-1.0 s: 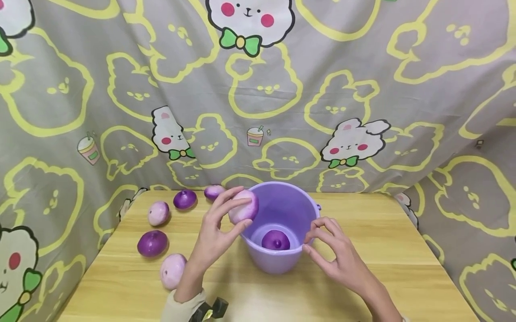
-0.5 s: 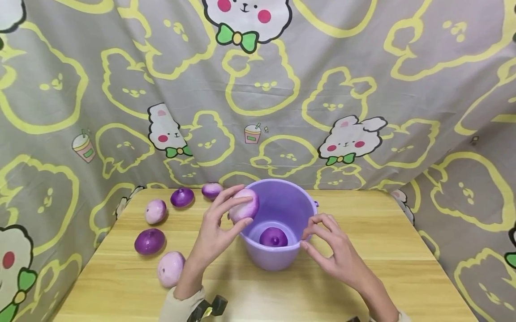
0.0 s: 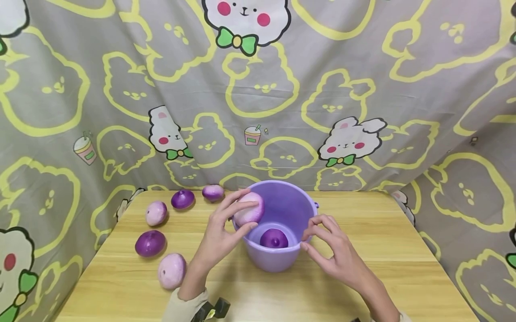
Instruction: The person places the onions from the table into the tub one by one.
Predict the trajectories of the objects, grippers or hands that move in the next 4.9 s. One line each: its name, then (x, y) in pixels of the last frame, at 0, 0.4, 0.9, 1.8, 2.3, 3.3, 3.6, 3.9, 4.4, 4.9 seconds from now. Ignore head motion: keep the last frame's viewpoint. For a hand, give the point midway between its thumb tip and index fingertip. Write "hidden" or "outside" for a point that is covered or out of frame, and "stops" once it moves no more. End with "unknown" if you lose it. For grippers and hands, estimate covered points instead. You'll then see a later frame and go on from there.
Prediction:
pale purple peeled onion: (248, 209) (254, 212) (259, 217) (260, 235) stops
left hand: (257, 215) (262, 219) (267, 226) (270, 230) (268, 229) (248, 221) (238, 222) (230, 224) (220, 229) (208, 236)

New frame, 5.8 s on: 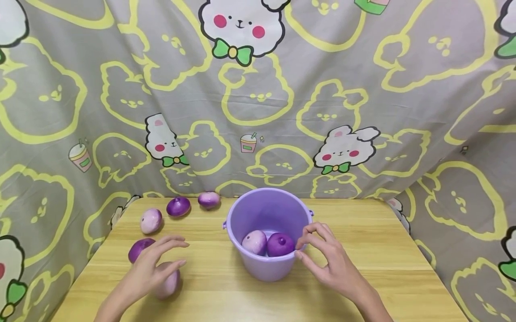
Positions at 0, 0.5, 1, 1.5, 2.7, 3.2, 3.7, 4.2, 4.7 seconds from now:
pale and purple peeled onion: (165, 280) (165, 280) (167, 280) (166, 278) (166, 269) (171, 259) (174, 251) (174, 244) (176, 234)
left hand: (185, 257) (180, 265) (179, 274) (178, 279) (178, 269) (182, 261) (186, 253) (185, 246) (186, 237)

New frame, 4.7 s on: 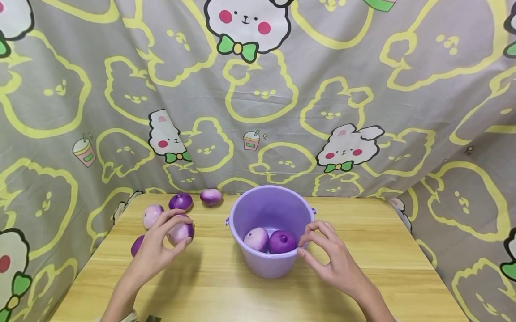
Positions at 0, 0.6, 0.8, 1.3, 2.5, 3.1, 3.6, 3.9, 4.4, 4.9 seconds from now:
pale and purple peeled onion: (181, 231) (185, 225) (187, 223) (189, 222) (194, 217) (198, 213) (204, 210) (208, 208) (214, 206) (222, 205)
left hand: (189, 233) (193, 227) (195, 226) (197, 224) (205, 219) (210, 215) (215, 212) (220, 210) (227, 209) (237, 208)

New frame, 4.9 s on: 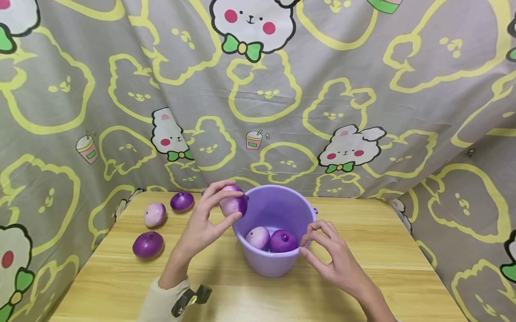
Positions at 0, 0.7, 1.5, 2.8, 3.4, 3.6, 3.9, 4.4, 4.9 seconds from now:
pale and purple peeled onion: (233, 203) (246, 203) (254, 203) (274, 250) stops
left hand: (241, 206) (255, 207) (264, 208) (269, 212) (265, 215) (261, 215) (255, 214) (232, 207) (207, 203)

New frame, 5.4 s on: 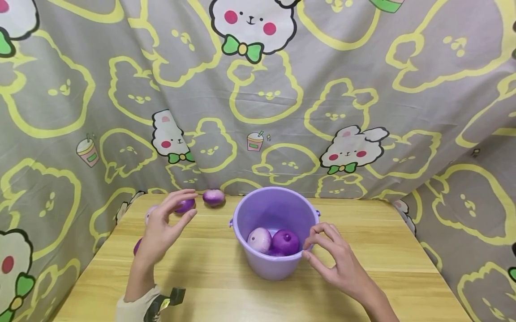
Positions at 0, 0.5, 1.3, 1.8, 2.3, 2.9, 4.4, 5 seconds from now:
left hand: (195, 206) (183, 207) (172, 209) (166, 216) (162, 220) (160, 229) (158, 243) (158, 242)

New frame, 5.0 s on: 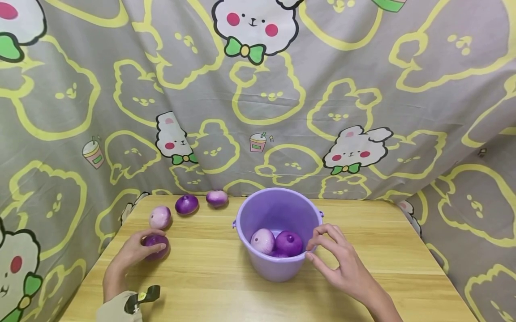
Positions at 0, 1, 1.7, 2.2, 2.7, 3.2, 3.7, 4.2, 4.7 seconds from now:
dark purple onion: (155, 247) (159, 236) (162, 226) (164, 221) (167, 216) (172, 213) (176, 210) (181, 209) (187, 208)
left hand: (162, 242) (166, 232) (168, 220) (170, 217) (173, 212) (178, 209) (183, 207) (188, 207) (192, 207)

